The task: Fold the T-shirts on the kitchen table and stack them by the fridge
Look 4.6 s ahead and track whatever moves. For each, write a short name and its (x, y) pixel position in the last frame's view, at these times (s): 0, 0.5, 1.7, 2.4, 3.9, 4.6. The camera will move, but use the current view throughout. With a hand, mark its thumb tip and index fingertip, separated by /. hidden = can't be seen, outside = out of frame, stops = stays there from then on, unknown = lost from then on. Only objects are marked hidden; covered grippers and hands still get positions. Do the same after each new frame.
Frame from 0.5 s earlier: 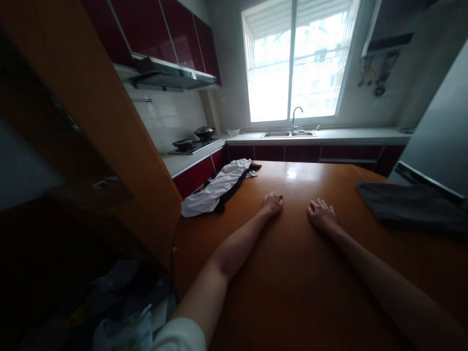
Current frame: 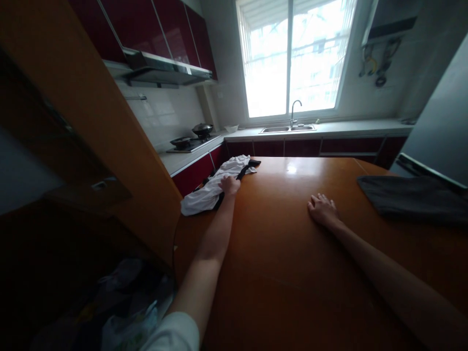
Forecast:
white T-shirt: (219, 182) (221, 182) (250, 189) (268, 195) (290, 215) (292, 218)
left hand: (239, 182)/(237, 177) (231, 185)/(231, 182) (254, 184)/(254, 180) (270, 195)/(278, 190) (300, 200)/(302, 202) (287, 197)/(288, 196)
right hand: (309, 203)/(311, 198) (309, 203)/(311, 198) (309, 203)/(311, 198) (308, 200)/(310, 198) (315, 192)/(312, 192) (307, 201)/(309, 201)

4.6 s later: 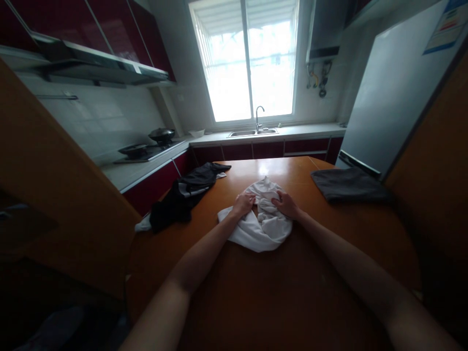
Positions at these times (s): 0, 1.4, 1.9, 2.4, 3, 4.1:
white T-shirt: (262, 217) (259, 203) (256, 221) (258, 201) (263, 171) (254, 218)
left hand: (255, 198)/(256, 197) (233, 181)/(232, 184) (238, 229)/(245, 210) (246, 198)/(248, 195) (235, 172)/(236, 174) (237, 214)/(241, 207)
right hand: (272, 199)/(274, 200) (304, 174)/(305, 178) (267, 230)/(272, 213) (273, 200)/(269, 196) (296, 157)/(292, 159) (266, 207)/(265, 208)

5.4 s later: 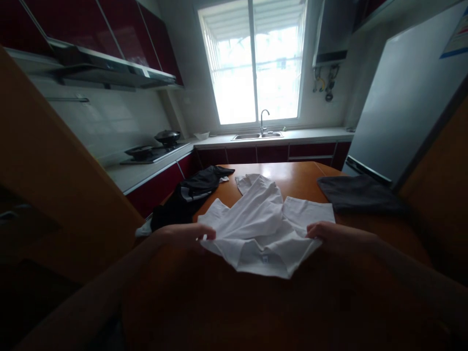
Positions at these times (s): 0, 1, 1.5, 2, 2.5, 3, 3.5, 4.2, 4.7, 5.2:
white T-shirt: (260, 222) (267, 253) (267, 265) (264, 250) (270, 228) (269, 232) (266, 238) (271, 229) (265, 230) (267, 230)
right hand: (318, 248)/(314, 253) (330, 240)/(332, 226) (301, 216)/(304, 223) unknown

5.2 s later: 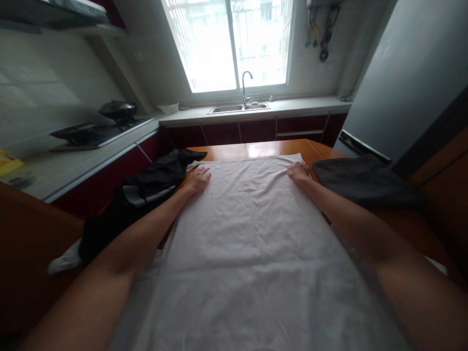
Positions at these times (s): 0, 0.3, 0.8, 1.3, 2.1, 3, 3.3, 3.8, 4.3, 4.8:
left hand: (210, 174)/(210, 169) (213, 172)/(211, 167) (223, 168)/(220, 164) (225, 176)/(224, 167) (162, 254)/(168, 233) (221, 299)/(228, 266) outside/(254, 321) outside (230, 325)/(243, 291) (231, 328)/(244, 293)
right hand: (288, 165)/(291, 162) (287, 164)/(294, 159) (286, 158)/(292, 154) (280, 170)/(282, 163) (375, 250)/(373, 231) (306, 278)/(298, 252) (304, 327)/(287, 291) outside (395, 274)/(389, 248) (406, 247)/(396, 227)

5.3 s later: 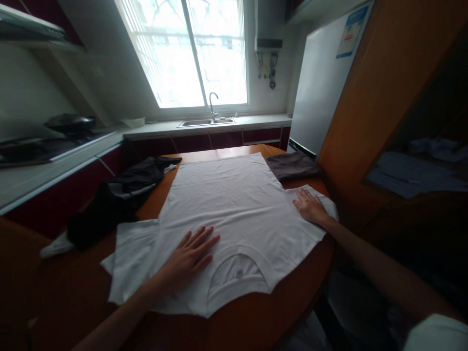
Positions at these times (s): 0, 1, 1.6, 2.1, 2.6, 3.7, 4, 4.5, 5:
left hand: (212, 256)/(220, 237) (211, 259)/(220, 237) (209, 223)/(214, 209) (189, 204)/(188, 196) (187, 203)/(187, 196) (179, 237)/(186, 227) (98, 265)/(104, 260) (75, 273)/(77, 275) (77, 278)/(80, 273)
right hand: (296, 201)/(297, 192) (268, 201)/(268, 189) (235, 216)/(234, 203) (260, 182)/(263, 175) (258, 182)/(260, 177) (227, 244)/(223, 228) stops

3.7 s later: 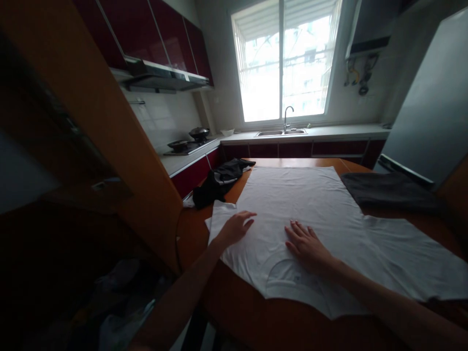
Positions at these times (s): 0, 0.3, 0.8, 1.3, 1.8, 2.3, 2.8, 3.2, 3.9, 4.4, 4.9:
left hand: (252, 220)/(258, 215) (205, 218)/(207, 216) (196, 218)/(196, 219) (196, 221)/(197, 219) (215, 199)/(217, 190) (252, 197)/(254, 194) (249, 203)/(253, 201) (251, 204)/(254, 205) (252, 203)/(254, 204) (230, 250)/(235, 237) (224, 238)/(225, 243)
right hand: (288, 243)/(285, 228) (289, 243)/(286, 229) (289, 243)/(286, 229) (290, 243)/(286, 230) (290, 243)/(286, 229) (290, 243)/(286, 229) (292, 242)/(288, 230) (278, 254)/(271, 251) (278, 237)/(267, 233) (280, 246)/(267, 241) (279, 243)/(272, 247)

